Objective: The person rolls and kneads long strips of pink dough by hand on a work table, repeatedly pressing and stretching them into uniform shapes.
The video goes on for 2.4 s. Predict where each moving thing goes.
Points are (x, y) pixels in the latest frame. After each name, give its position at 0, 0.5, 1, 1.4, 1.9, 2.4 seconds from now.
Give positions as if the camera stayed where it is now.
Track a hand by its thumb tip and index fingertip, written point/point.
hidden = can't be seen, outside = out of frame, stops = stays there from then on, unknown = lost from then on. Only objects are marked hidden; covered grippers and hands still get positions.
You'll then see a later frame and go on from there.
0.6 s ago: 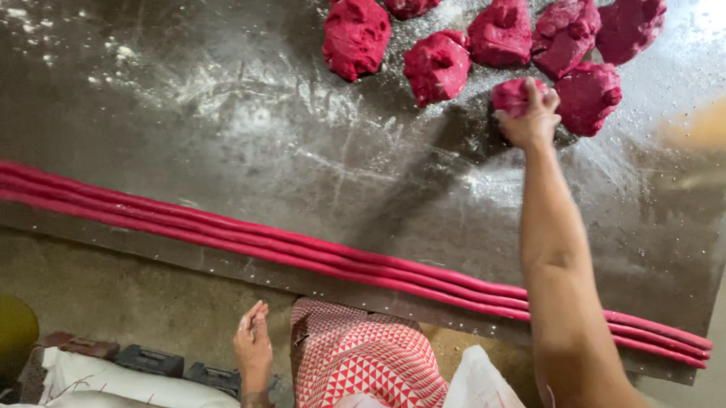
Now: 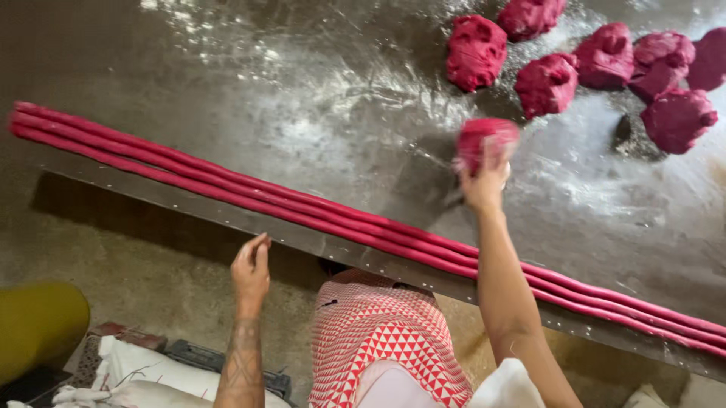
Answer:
lump of pink dough: (487, 144) (483, 148) (490, 145) (489, 159) stops
left hand: (261, 246)/(262, 236) (294, 191)/(297, 180) (207, 83)/(180, 62) (210, 88)/(181, 67) (208, 93)/(179, 71) (215, 99)/(186, 79)
right hand: (467, 160)/(501, 134) (448, 168)/(478, 144) (442, 159)/(477, 139) (217, 60)/(208, 31) outside (301, 45)/(301, 35)

